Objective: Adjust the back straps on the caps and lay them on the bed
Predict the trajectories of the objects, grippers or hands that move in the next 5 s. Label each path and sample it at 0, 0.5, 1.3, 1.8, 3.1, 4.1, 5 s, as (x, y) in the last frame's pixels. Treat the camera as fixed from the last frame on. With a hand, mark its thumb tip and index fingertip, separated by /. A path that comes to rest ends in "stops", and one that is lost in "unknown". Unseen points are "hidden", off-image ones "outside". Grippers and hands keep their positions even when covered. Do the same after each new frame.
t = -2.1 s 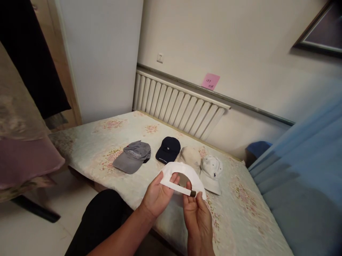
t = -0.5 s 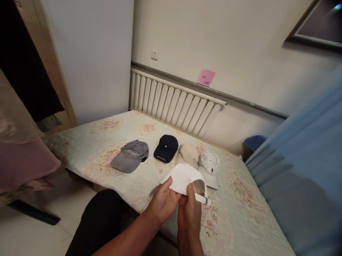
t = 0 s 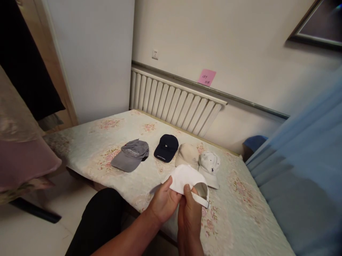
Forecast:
white cap with large black GK logo: (184, 179) (179, 179) (179, 179) (180, 180) (179, 195) (180, 200) (176, 204)
left hand: (173, 176)/(181, 170) (169, 173)/(177, 168) (171, 176)/(176, 168) (163, 172)/(172, 166) (158, 173)/(176, 177) (171, 180)/(187, 184) (163, 178)/(186, 181)
right hand: (187, 184)/(188, 176) (193, 185)/(194, 177) (194, 187)/(193, 177) (194, 185)/(193, 176) (193, 191)/(183, 188) (211, 197)/(189, 186) (201, 193)/(187, 187)

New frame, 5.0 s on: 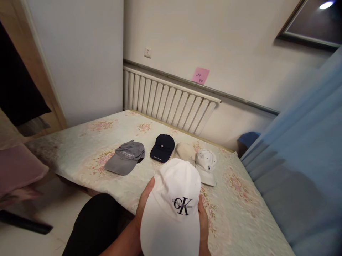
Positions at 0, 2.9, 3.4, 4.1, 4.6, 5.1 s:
white cap with large black GK logo: (173, 206) (187, 211) (188, 220) (188, 209) (176, 212) (173, 213)
left hand: (158, 180)/(182, 183) (158, 179)/(177, 181) (161, 184)/(176, 191) (156, 182)/(174, 186) (162, 189)/(178, 198) (161, 190)/(178, 203)
right hand: (198, 193)/(184, 187) (205, 237)/(204, 216) unknown

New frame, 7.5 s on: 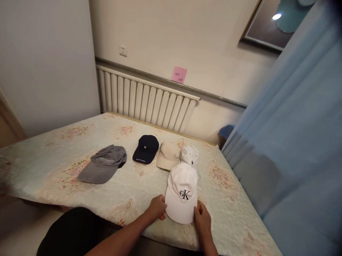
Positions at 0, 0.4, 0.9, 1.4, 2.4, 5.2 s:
white cap with large black GK logo: (182, 193) (182, 194) (182, 194) (182, 196) (182, 196) (170, 200)
left hand: (166, 207)/(167, 203) (166, 207)/(167, 203) (166, 207)/(167, 203) (165, 207)/(166, 203) (165, 206)/(166, 202) (98, 177)/(98, 176)

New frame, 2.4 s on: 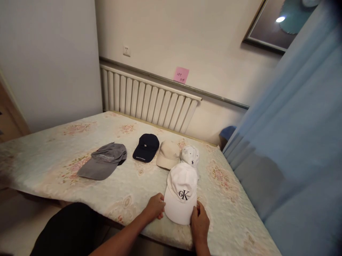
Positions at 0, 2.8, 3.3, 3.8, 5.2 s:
gray cap with Always lettering: (103, 161) (102, 162) (100, 170) (111, 179) (125, 229)
left hand: (163, 204)/(165, 201) (97, 173)/(98, 172) (96, 180)/(96, 175) (102, 190)/(108, 183) (111, 201)/(126, 202)

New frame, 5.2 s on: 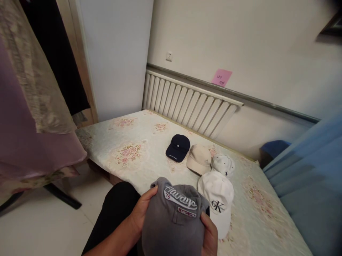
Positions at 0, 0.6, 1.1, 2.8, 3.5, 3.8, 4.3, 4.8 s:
gray cap with Always lettering: (175, 217) (174, 216) (167, 204) (172, 203) (174, 194) (174, 184) (176, 179) (168, 167)
left hand: (160, 188)/(172, 193) (159, 194)/(170, 192) (161, 180)/(170, 180) unknown
right hand: (200, 210)/(192, 202) (198, 211)/(188, 207) (191, 205)/(178, 201) (193, 216)/(191, 201) (194, 207)/(195, 201) (189, 197)/(191, 193) (192, 192)/(196, 192) (178, 185)/(179, 174)

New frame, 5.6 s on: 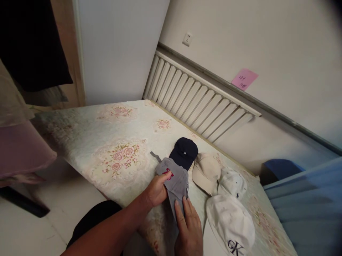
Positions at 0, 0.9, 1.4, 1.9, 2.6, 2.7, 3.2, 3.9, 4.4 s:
gray cap with Always lettering: (175, 185) (176, 185) (175, 186) (176, 186) (178, 187) (178, 187) (181, 192) (197, 206) (203, 215)
left hand: (173, 171)/(180, 172) (169, 169)/(180, 169) (165, 164)/(174, 163) (167, 166)/(176, 166) (170, 170)/(182, 171) (170, 171)/(181, 172) (172, 176)/(183, 175) (202, 198)/(211, 195) (214, 204)/(220, 202)
right hand: (182, 222)/(177, 203) (180, 225)/(184, 207) (180, 230)/(185, 210) (171, 220)/(185, 202) (171, 219)/(186, 203) (172, 220)/(187, 204) (176, 230)/(190, 211) (190, 244)/(199, 223) (190, 253)/(198, 229)

